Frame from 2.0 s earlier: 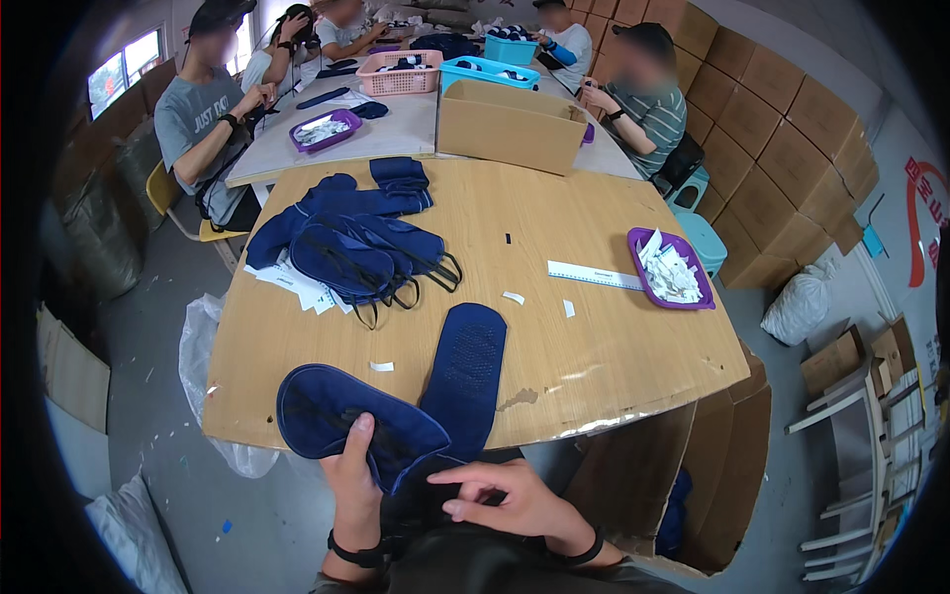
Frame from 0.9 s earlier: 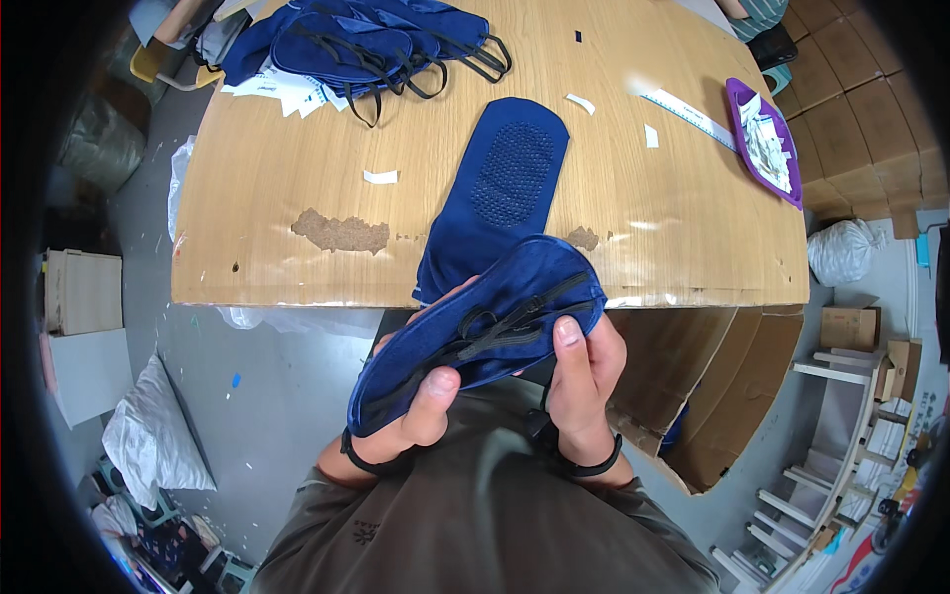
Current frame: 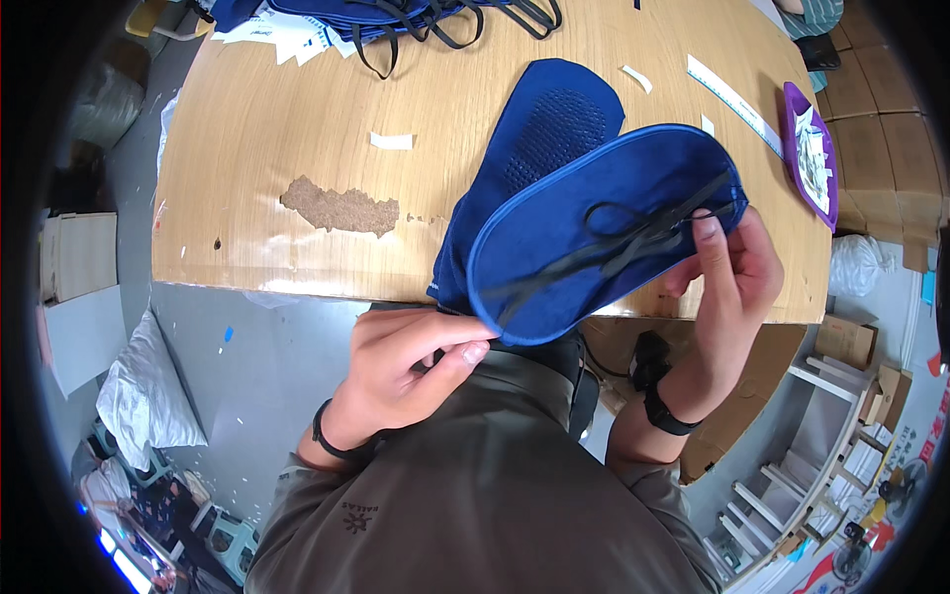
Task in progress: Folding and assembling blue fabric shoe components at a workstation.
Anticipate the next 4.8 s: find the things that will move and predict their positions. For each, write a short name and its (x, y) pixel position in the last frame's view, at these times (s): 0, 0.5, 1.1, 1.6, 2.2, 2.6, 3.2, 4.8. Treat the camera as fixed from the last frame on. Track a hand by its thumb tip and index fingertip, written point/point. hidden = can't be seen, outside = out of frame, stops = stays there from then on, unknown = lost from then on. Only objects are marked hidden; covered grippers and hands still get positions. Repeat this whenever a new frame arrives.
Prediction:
blue eye mask with black straps: (606, 232) (669, 212) (674, 189) stops
blue sock with grip dots: (527, 160) (533, 209) (520, 206) (525, 202) (523, 195) (509, 195) (511, 165) (515, 187)
left hand: (479, 347)/(483, 334) (447, 325)/(479, 299) (478, 318)/(495, 277) (489, 292)/(489, 280) (464, 317)/(486, 289) (470, 320)/(491, 301) (499, 279)/(504, 246) (490, 299)/(504, 274)
right hand: (702, 215)/(695, 207) (764, 216)/(773, 196) (526, 326)/(532, 297) (530, 306)/(545, 298) (530, 294)/(544, 289) (527, 303)/(535, 293) (537, 276)/(542, 251) unknown

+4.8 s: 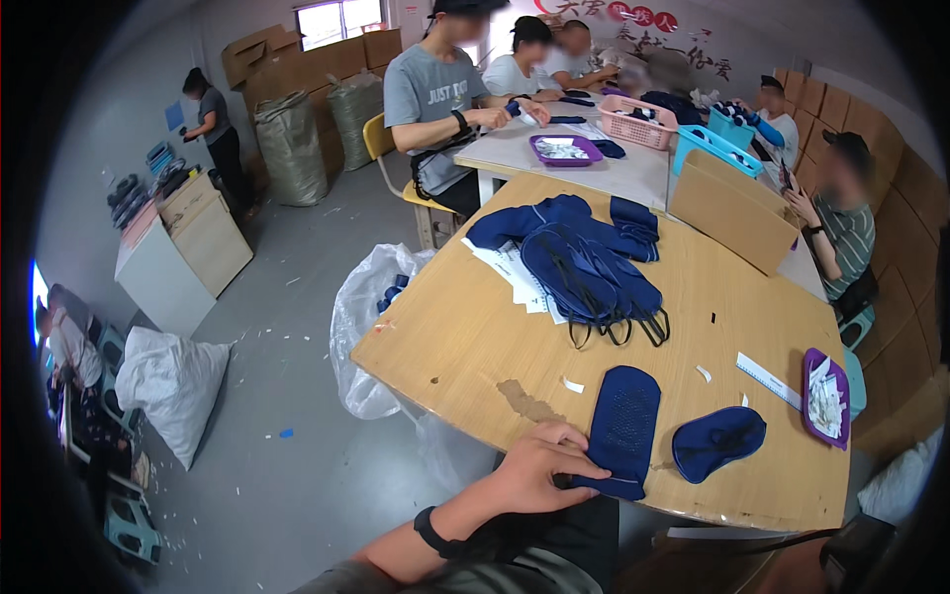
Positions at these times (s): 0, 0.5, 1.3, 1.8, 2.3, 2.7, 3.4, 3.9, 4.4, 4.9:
blue sock with grip dots: (622, 432) (627, 433) (620, 429) (622, 429) (629, 433) (638, 430) (639, 427) stops
left hand: (591, 490)/(608, 473) (590, 496)/(607, 479) (588, 489)/(598, 469) (583, 489)/(600, 472) (586, 495)/(599, 482) (601, 486)/(617, 471) (604, 474)/(613, 465) (601, 480)/(622, 462) (602, 475)/(618, 460) (611, 473)/(628, 455)

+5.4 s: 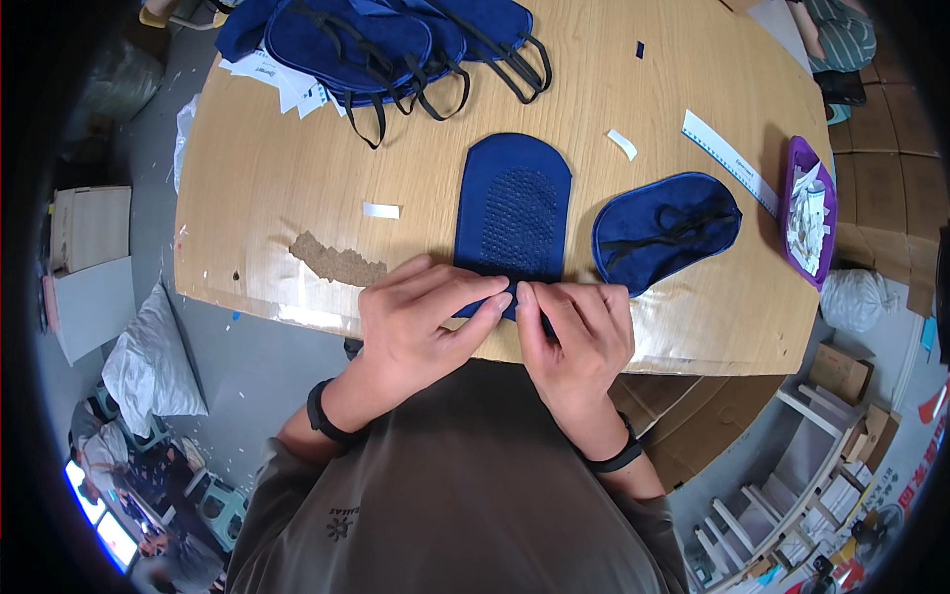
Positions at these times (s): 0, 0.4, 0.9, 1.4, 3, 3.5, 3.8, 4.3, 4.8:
blue sock with grip dots: (511, 227) (512, 225) (511, 222) (509, 224) (510, 237) (511, 219) (517, 240) (523, 230) (430, 260)
left hand: (493, 297)/(498, 280) (490, 300)/(504, 285) (474, 317)/(498, 295) (478, 312)/(499, 284) (502, 297)/(505, 268) (511, 273)/(494, 236) (474, 278)/(455, 262) (500, 280)/(502, 278) (426, 275)/(433, 243)
right hand: (531, 291)/(536, 289) (526, 284)/(537, 289) (528, 295)/(528, 277) (524, 317)/(527, 285) (525, 304)/(531, 270) (530, 277)/(533, 245) (534, 292)/(531, 257) (531, 288)/(537, 249) (502, 307)/(503, 270)

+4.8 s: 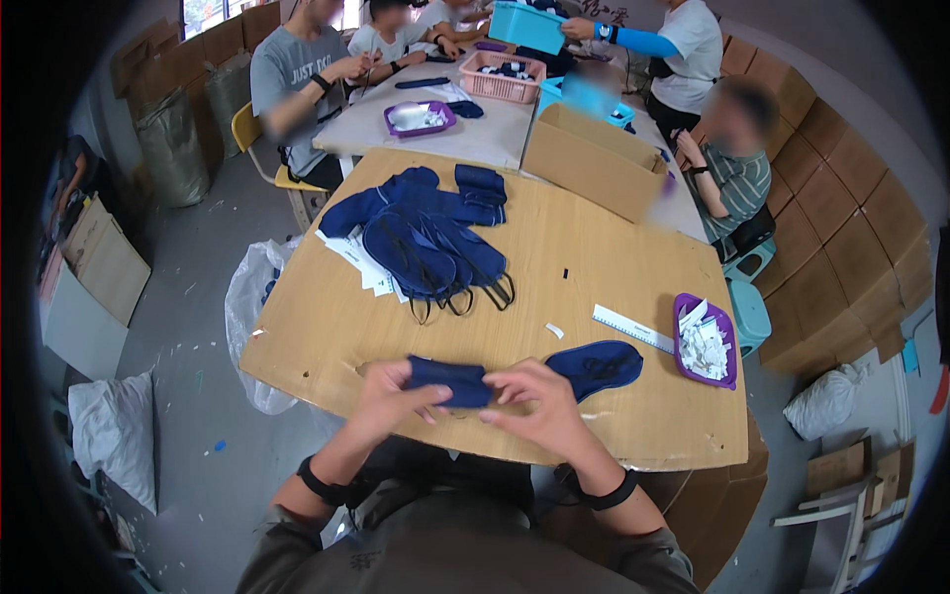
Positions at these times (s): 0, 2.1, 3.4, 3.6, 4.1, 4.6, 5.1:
blue sock with grip dots: (448, 383) (202, 517) (331, 378) (368, 342) (459, 326) (499, 310) (476, 341)
left hand: (445, 392)/(449, 378) (213, 537)/(207, 527) (219, 304)/(216, 275) (344, 356)/(341, 325) (457, 337)/(460, 323) (485, 330)/(494, 312) (465, 358)/(469, 351)
right hand: (488, 412)/(489, 389) (674, 349)/(669, 349) (659, 372)/(650, 356) (497, 407)/(485, 376) (454, 359)/(457, 338) (492, 342)/(499, 319) (478, 369)/(479, 346)

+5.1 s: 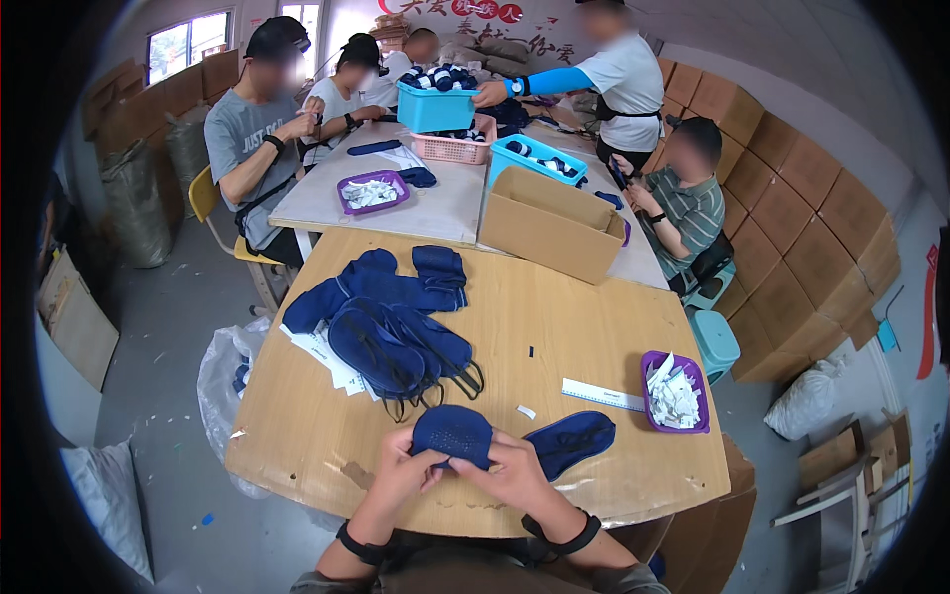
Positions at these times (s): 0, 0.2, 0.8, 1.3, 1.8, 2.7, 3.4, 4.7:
blue sock with grip dots: (451, 437) (440, 455) (464, 478) (467, 473) (463, 464) (466, 465) (466, 472) (457, 490)
left hand: (442, 452)/(445, 445) (433, 464)/(437, 455) (451, 485)/(456, 479) (462, 496)/(467, 466) (458, 485)/(462, 459) (460, 476)/(458, 467) (458, 484)/(462, 470) (446, 482)/(450, 480)
right hand: (456, 464)/(455, 443) (451, 490)/(453, 467) (460, 508)/(464, 487) (478, 487)/(470, 479) (467, 488)/(464, 472) (470, 484)/(471, 474) (463, 498)/(467, 484) (457, 495)/(464, 475)

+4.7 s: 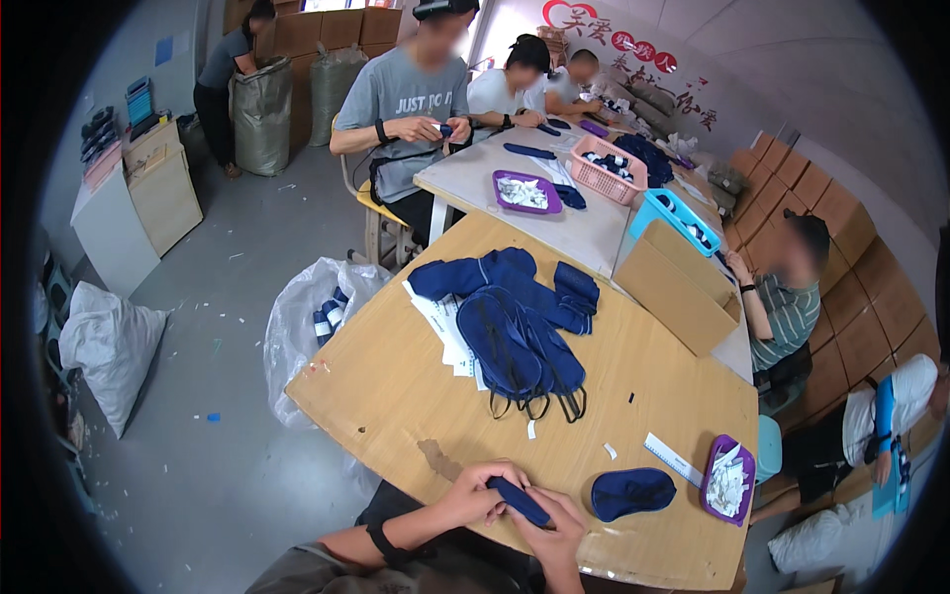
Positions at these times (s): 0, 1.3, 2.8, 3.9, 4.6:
blue sock with grip dots: (518, 500) (512, 499) (503, 502) (499, 513) (502, 523)
left hand: (510, 489)/(516, 489) (503, 499)/(517, 490) (503, 504)/(510, 500) (501, 514)/(509, 507) (507, 524)/(510, 515)
right hand: (515, 505)/(531, 489) (520, 512)/(527, 495) (510, 511)/(520, 490) (518, 516)/(523, 499) (498, 533)/(514, 511)

